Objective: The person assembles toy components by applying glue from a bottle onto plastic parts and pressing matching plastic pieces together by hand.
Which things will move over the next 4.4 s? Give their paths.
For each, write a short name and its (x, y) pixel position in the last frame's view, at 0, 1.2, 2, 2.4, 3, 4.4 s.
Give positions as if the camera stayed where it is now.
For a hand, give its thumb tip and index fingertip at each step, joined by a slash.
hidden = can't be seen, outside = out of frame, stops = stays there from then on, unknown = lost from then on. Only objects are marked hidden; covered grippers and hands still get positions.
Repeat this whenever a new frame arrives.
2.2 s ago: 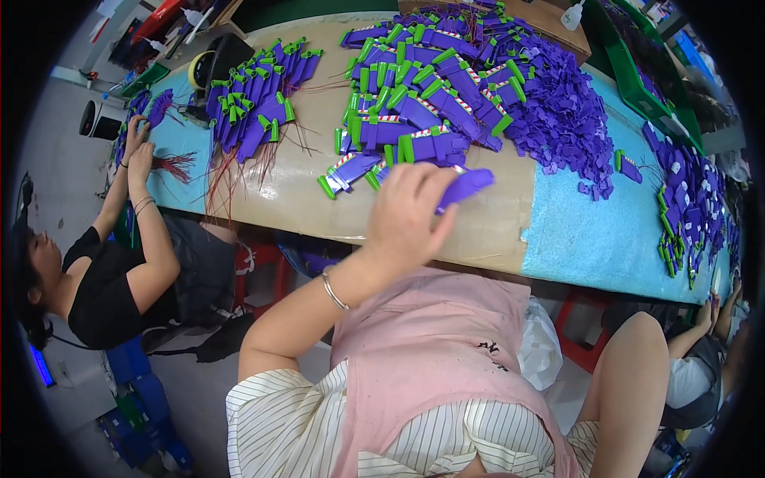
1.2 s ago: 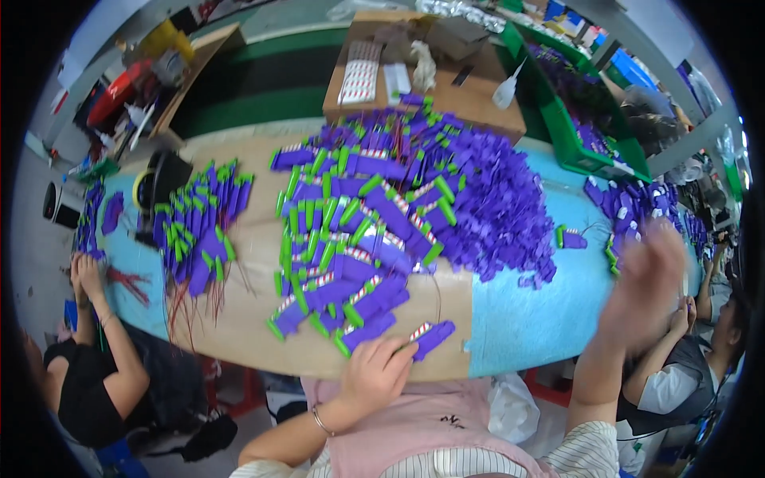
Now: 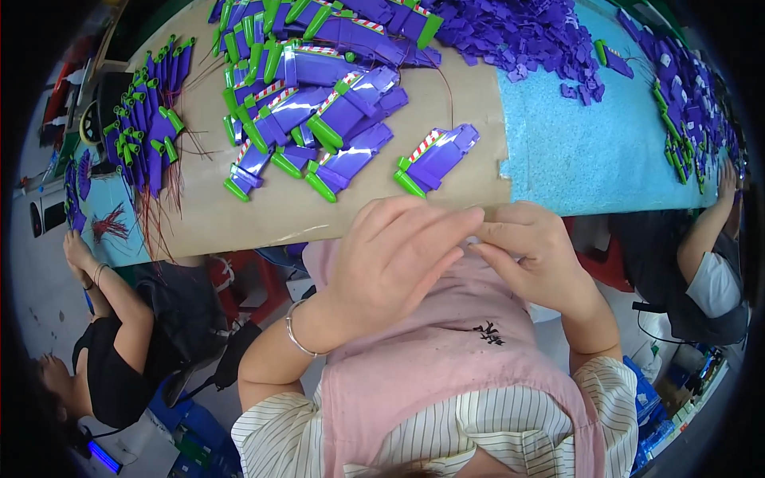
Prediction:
clear glue bottle: hidden (574, 160) (503, 134) (551, 161) (570, 187) (573, 184)
purple and green toy wing: (436, 159) (436, 159) (437, 169) (436, 168) (433, 174) (440, 165)
left hand: (447, 252)/(466, 215) (426, 202)/(422, 155) (377, 209)/(395, 185) (389, 206)/(399, 177) (409, 214)/(421, 156) (404, 207)/(429, 159)
right hand: (475, 249)/(464, 232) (560, 159)/(574, 132) (490, 149)/(486, 118) (535, 169)/(538, 139) (554, 185)/(558, 171) (545, 178)/(555, 168)

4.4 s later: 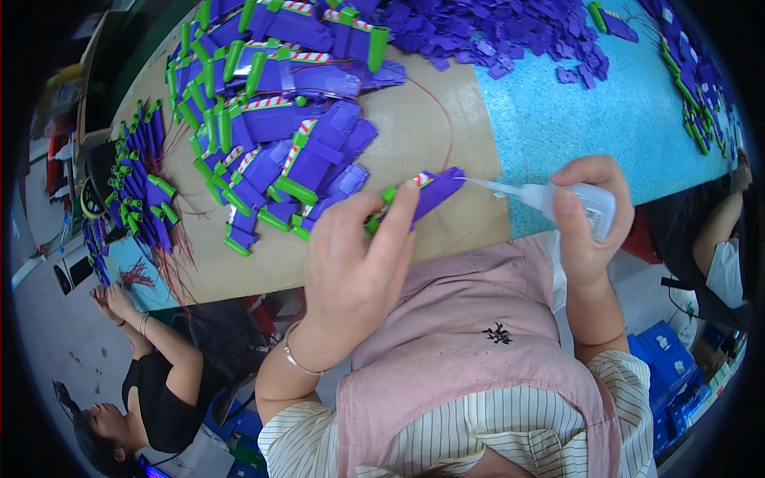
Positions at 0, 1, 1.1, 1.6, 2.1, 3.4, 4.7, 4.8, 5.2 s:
clear glue bottle: (576, 207) (540, 199) (531, 201) (537, 195) (567, 186) (544, 200) (530, 200) (536, 194) (539, 191)
purple and green toy wing: (421, 197) (479, 206) stops
purple and green toy wing: (317, 151) (391, 195) (392, 195) (397, 193) (425, 189) (425, 189) hidden hidden hidden
purple and green toy wing: (333, 195) hidden hidden hidden (345, 201) (374, 211) (456, 205) stops
purple and green toy wing: (349, 146) (349, 146) (349, 146) (349, 146) (349, 146) (349, 146) (388, 199) stops
left hand: (397, 236)/(411, 188) (385, 228)/(386, 184) (386, 229)/(386, 183) (379, 229)/(393, 181) (374, 234)/(359, 197) (370, 231)/(386, 185) (377, 232)/(373, 176) (377, 232)/(374, 177) (368, 228)/(386, 177)
right hand: (545, 193)/(558, 177) (504, 191)/(516, 172) (492, 193)/(506, 174) (497, 189)/(513, 167) (542, 170)/(551, 156) (501, 194)/(518, 169) (491, 194)/(507, 172) (494, 192)/(510, 170) (498, 186)/(516, 160)

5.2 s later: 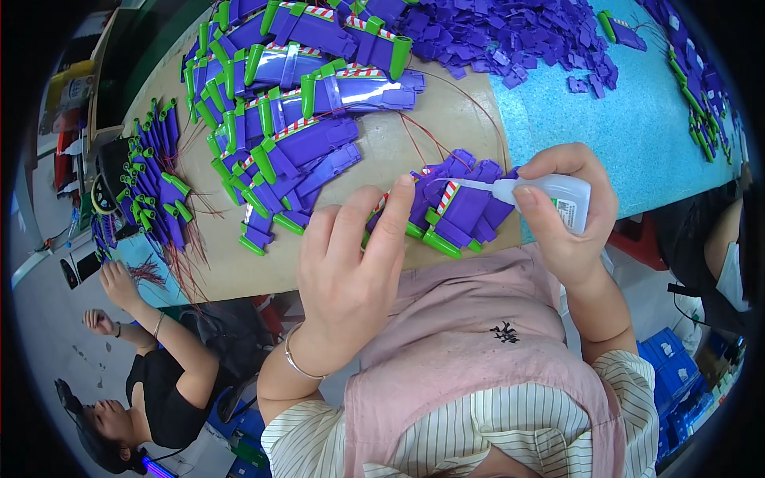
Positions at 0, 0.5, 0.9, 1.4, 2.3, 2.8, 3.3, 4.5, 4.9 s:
clear glue bottle: (551, 198) (572, 196) (564, 197) (541, 206) (576, 195) (570, 201) (560, 212) (583, 203) (563, 223)
purple and green toy wing: (306, 145) (311, 143) (385, 213) (393, 210) (425, 200) hidden hidden hidden hidden
purple and green toy wing: hidden hidden (290, 180) (290, 180) (291, 177) (401, 214) (405, 208) hidden hidden
purple and green toy wing: hidden hidden (329, 168) (329, 168) (329, 168) (329, 168) (329, 168) (382, 211) (408, 211)
left hand: (384, 231)/(405, 182) (321, 170)/(299, 135) (371, 242)/(361, 193) (380, 242)/(379, 196) (321, 199)/(294, 180) (386, 247)/(386, 200) (385, 246)/(392, 199) (364, 241)/(360, 198) (382, 252)/(392, 203)
right hand: (512, 193)/(529, 168) (547, 182)/(557, 168) (536, 182)/(546, 167) (495, 207)/(510, 184) (552, 179)/(561, 164) (539, 187)/(550, 170) (517, 209)/(533, 184) (555, 189)/(565, 173) (522, 221)/(537, 194)

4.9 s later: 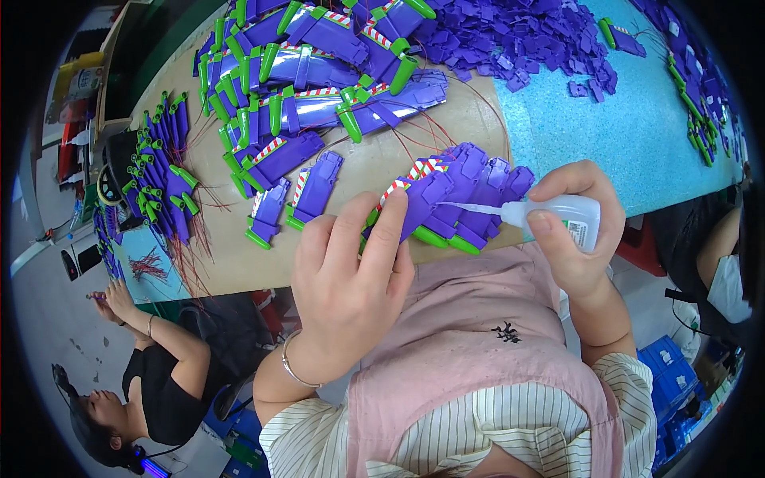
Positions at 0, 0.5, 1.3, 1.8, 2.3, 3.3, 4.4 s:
clear glue bottle: (561, 217) (568, 212) (598, 198) (580, 198) (547, 204) (583, 194) (563, 213)
purple and green toy wing: hidden hidden (355, 107) (391, 200) (397, 199) (441, 194) hidden
purple and green toy wing: (313, 190) (313, 190) (313, 190) (313, 190) (313, 190) (312, 191) (402, 209)
left hand: (386, 246)/(397, 198) (385, 251)/(408, 202) (378, 136)/(372, 90) (381, 239)/(393, 190) (382, 237)/(400, 192) (332, 212)/(312, 185) (393, 234)/(382, 189)
right hand: (522, 215)/(536, 190) (522, 210)/(541, 182) (578, 182)/(583, 170) (553, 184)/(563, 170) (505, 203)/(523, 179) (556, 181)/(567, 165) (520, 210)/(538, 184)

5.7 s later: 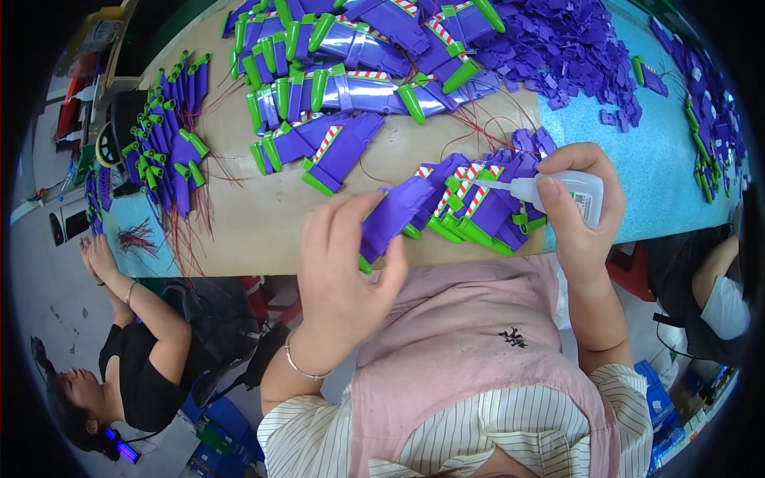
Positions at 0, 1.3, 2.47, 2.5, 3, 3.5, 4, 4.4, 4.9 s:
clear glue bottle: (564, 195) (574, 191) (547, 195) (550, 195) (564, 195) (570, 194) (557, 200) (555, 203) (570, 200)
purple and green toy wing: (392, 219) (435, 174) (436, 169) (436, 169) hidden hidden hidden hidden hidden
purple and green toy wing: (342, 152) (342, 152) (401, 196) (401, 196) (401, 187) (430, 188) hidden hidden hidden
purple and green toy wing: (356, 92) (356, 92) (356, 92) (356, 92) (356, 92) (363, 99) (400, 194) stops
left hand: (382, 236)/(373, 194) (429, 215)/(423, 166) (382, 231)/(383, 175) (381, 230)/(384, 175) (377, 220)/(387, 173) (360, 130)/(352, 96) (380, 232)/(387, 184) (379, 232)/(388, 185) (379, 230)/(394, 181)
right hand: (530, 182)/(545, 166) (542, 176)/(556, 160) (499, 192)/(519, 171) (502, 191)/(522, 170) (520, 183)/(540, 160) (535, 181)/(552, 164) (517, 193)/(534, 172) (509, 202)/(528, 178) (527, 191)/(545, 168)

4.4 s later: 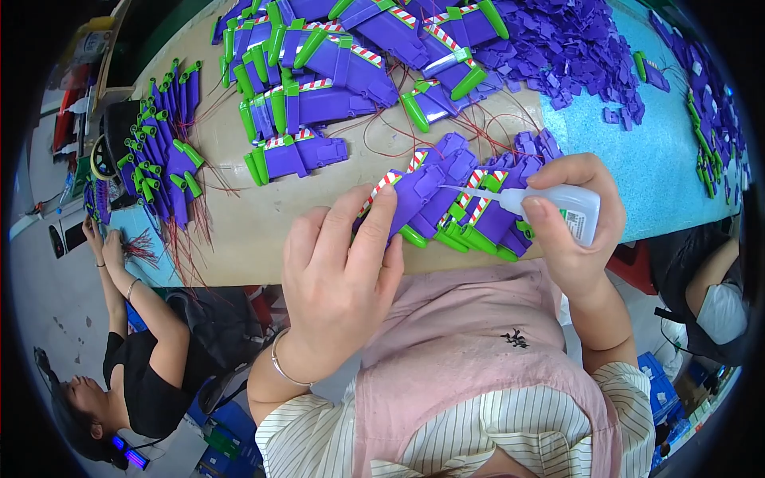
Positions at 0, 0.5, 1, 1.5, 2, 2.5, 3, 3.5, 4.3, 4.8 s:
clear glue bottle: (559, 209) (576, 206) (577, 205) (569, 215) (575, 222) (598, 212) (586, 212) (560, 233) (615, 217) (604, 214)
purple and green toy wing: (403, 201) (397, 203) (428, 202) hidden hidden hidden hidden hidden hidden hidden
purple and green toy wing: (300, 155) (300, 155) (308, 161) (396, 207) (404, 210) (437, 196) (435, 207) hidden hidden hidden
purple and green toy wing: hidden hidden hidden (293, 173) (293, 173) (293, 173) (348, 214) (404, 215) (448, 191) (453, 204)
purple and green toy wing: hidden hidden (325, 111) (325, 111) (325, 111) (325, 111) (325, 111) (325, 111) (325, 111) (334, 148)
left hand: (379, 240)/(388, 192) (379, 238)/(393, 189) (311, 182)/(284, 153) (376, 247)/(386, 202) (373, 248)/(394, 208) (424, 244)/(427, 196) (346, 232)/(332, 189) (382, 249)/(392, 197) (436, 244)/(440, 191) (316, 170)/(316, 139)
right hand: (513, 209)/(532, 183) (531, 198)/(549, 172) (545, 193)/(559, 170) (535, 205)/(550, 180) (527, 217)/(548, 189) (562, 201)/(579, 176) (550, 200)/(566, 178) (510, 235)/(530, 206) (590, 206)/(598, 180) (575, 202)/(589, 180)

